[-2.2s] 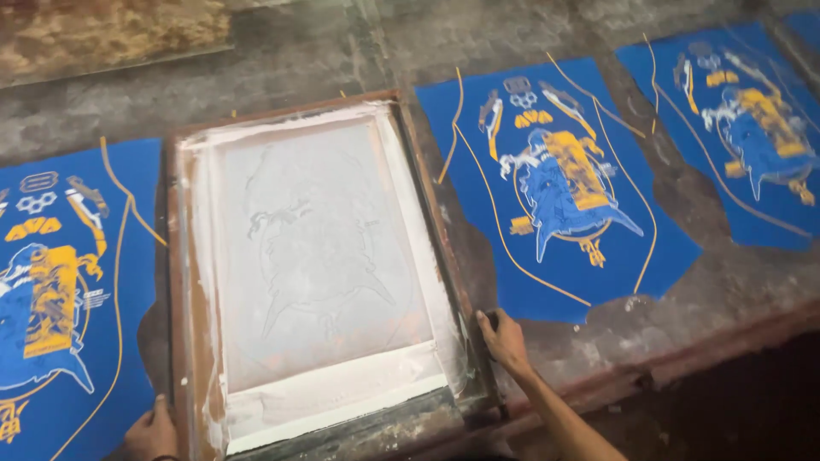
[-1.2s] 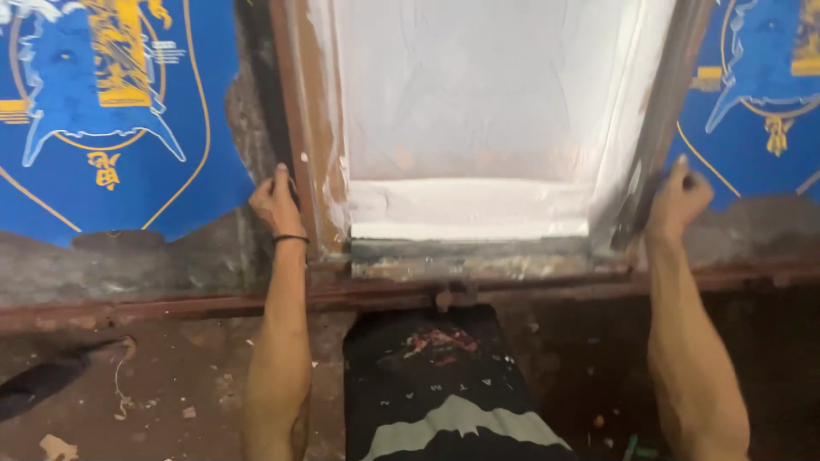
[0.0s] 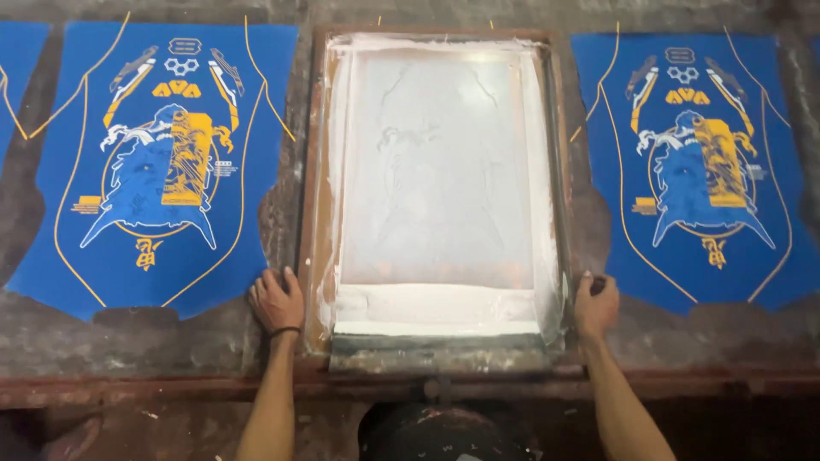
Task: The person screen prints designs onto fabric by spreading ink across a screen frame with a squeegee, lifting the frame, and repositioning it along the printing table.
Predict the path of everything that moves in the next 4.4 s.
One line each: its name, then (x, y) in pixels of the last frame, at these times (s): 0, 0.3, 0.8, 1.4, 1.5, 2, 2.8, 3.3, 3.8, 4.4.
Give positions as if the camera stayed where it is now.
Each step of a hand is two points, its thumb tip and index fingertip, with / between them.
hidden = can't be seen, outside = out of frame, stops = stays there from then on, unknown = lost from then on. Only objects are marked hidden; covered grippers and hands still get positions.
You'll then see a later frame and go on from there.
wooden screen printing frame: (438, 195) (436, 147) stops
long ink-stained squeegee: (438, 352) (440, 333) (448, 271) (436, 232) (436, 241) (443, 218) (444, 49) (454, 71) (442, 261) (444, 12)
left hand: (288, 270)/(277, 275) (345, 315)/(334, 307) (365, 282)/(351, 273) (358, 241)/(339, 229) (361, 251)/(346, 232) (363, 225)/(352, 210) (371, 51)/(359, 37) (380, 67)/(367, 57) (352, 253)/(346, 234) (366, 14)/outside
right hand: (587, 276)/(597, 280) (538, 356)/(538, 322) (538, 284)/(529, 270) (527, 234)/(522, 224) (528, 248)/(518, 233) (539, 226)/(529, 213) (528, 53)/(526, 44) (541, 74)/(539, 70) (546, 267)/(531, 244) (529, 17)/(529, 14)

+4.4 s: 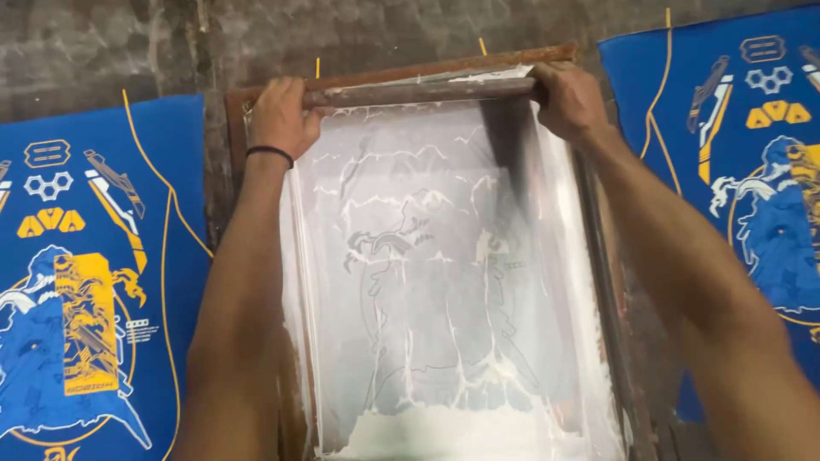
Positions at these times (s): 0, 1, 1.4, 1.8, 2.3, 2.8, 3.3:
wooden screen printing frame: (433, 282) (433, 282) (433, 282) (433, 282) (413, 328) (416, 279) (437, 215)
long ink-stained squeegee: (420, 92) (458, 419) outside outside outside outside (472, 433)
left hand: (321, 112)/(300, 99) outside/(343, 443) outside outside (257, 429)/(251, 438) unknown
right hand: (535, 88)/(534, 84) (590, 436)/(573, 420) outside outside (639, 421)/(655, 406) (670, 399)/(668, 400) (694, 319)/(686, 324)

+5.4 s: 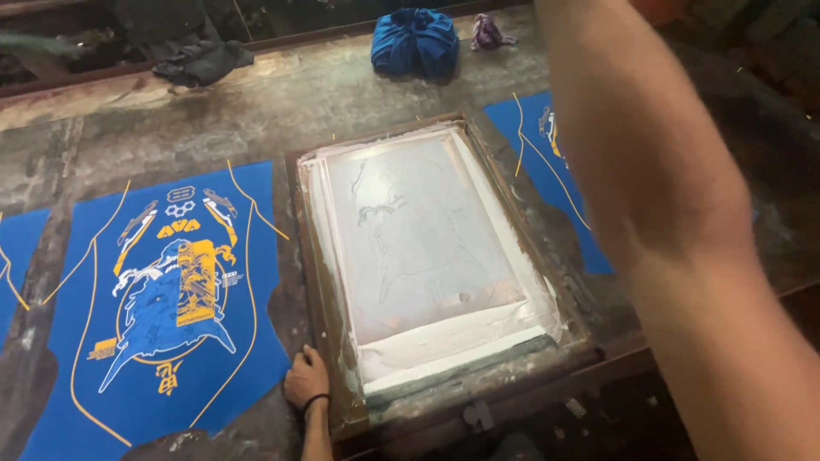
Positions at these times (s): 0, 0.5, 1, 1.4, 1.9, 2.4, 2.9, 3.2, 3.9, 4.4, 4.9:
wooden screen printing frame: (425, 256) (432, 286) (438, 257) stops
long ink-stained squeegee: (464, 373) (463, 426) (470, 402) (480, 408) (467, 345) (457, 322) (453, 319) (474, 395) (404, 171) (437, 249) (456, 318)
left hand: (307, 346)/(307, 360) (310, 377)/(303, 383) (410, 430)/(395, 414) (407, 433)/(397, 420) (401, 373)/(391, 347) (392, 348)/(381, 332) (386, 337)/(374, 322) (392, 405)/(384, 380) (352, 173)/(340, 166) (369, 251)/(356, 244) (377, 318)/(367, 308)
right hand: (473, 71)/(488, 37) (541, 417)/(516, 381) (556, 372)/(545, 356) (584, 380)/(564, 361) (565, 338)/(546, 314) (547, 314)/(528, 295) (538, 300)/(522, 286) (572, 372)/(546, 342) (469, 150)/(463, 145) (517, 224)/(502, 210) (541, 280)/(528, 270)

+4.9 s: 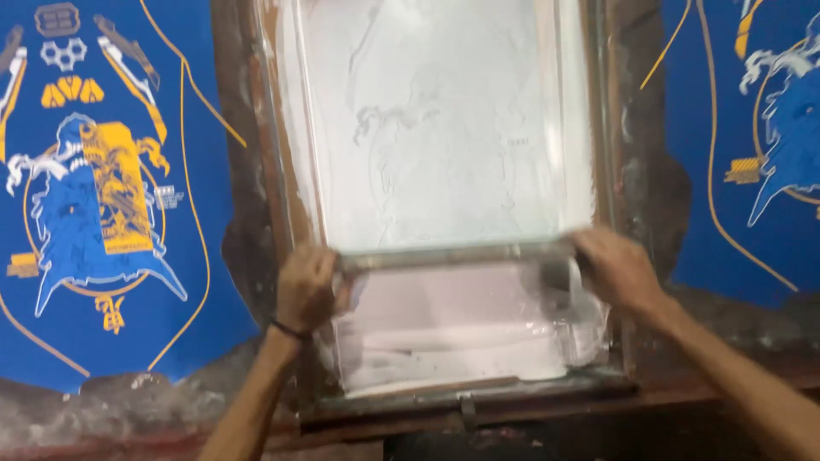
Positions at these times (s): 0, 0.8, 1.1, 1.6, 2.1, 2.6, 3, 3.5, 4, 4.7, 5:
long ink-stained squeegee: (455, 255) (437, 54) (457, 181) (467, 303) (478, 364) (485, 250) (532, 126) (537, 57) (469, 79) (365, 58) outside
left hand: (347, 276)/(334, 264) (348, 71)/(326, 58) (356, 199)/(337, 188) (364, 318)/(349, 301) (367, 389)/(355, 367) (364, 215)/(361, 207) (510, 5)/(509, 2) outside outside outside outside
right hand: (578, 256)/(564, 239) (552, 54)/(546, 48) (578, 194)/(568, 171) (592, 309)/(576, 286) (609, 374)/(588, 344) (598, 297)/(594, 278) (545, 231)/(559, 204) (543, 158)/(558, 133) (484, 188)/(499, 156) (450, 143)/(450, 119) outside

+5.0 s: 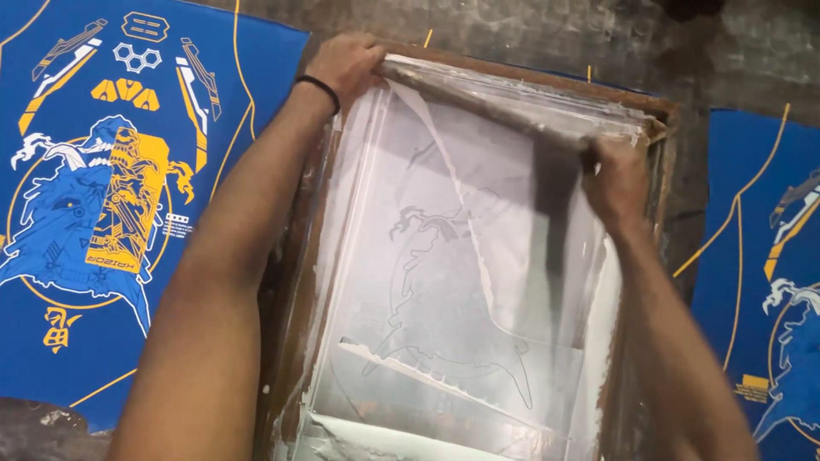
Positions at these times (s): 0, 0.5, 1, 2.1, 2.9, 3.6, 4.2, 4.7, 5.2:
wooden screen printing frame: (468, 275) (468, 275) (468, 275) (468, 275) (468, 275) (468, 275) (517, 349) (496, 301) (497, 310)
long ink-stained squeegee: (484, 110) (479, 126) (460, 351) (540, 135) (485, 436) outside outside outside outside
left hand: (380, 80)/(375, 63) (364, 135)/(347, 127) (355, 405)/(344, 384) (443, 122)/(427, 101) (393, 448)/(378, 424) outside (300, 424)/(282, 418) (263, 371)/(259, 381) (263, 359)/(265, 374)
right hand: (587, 157)/(583, 147) (599, 134)/(583, 119) (592, 342)/(565, 321) (657, 176)/(656, 166) outside outside outside (660, 457)/outside outside

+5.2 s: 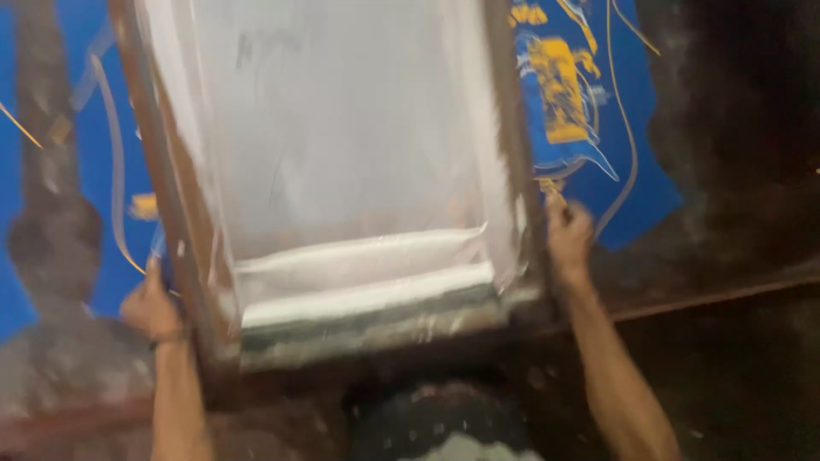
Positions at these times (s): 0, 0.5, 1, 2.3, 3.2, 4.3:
wooden screen printing frame: (343, 128) (381, 124) (370, 110) (300, 139) (282, 142) (282, 142)
long ink-stained squeegee: (372, 328) (407, 288) (404, 298) (403, 277) (411, 265) (383, 220)
left hand: (155, 259)/(165, 275) (190, 232)/(198, 260) (200, 233)/(204, 243) (212, 257)/(189, 255) (294, 314)/(284, 304) (281, 256)/(270, 238)
right hand: (552, 199)/(551, 215) (577, 166)/(573, 188) (546, 190)/(552, 201) (491, 272)/(499, 240) (497, 248)/(483, 231) (483, 231)/(466, 204)

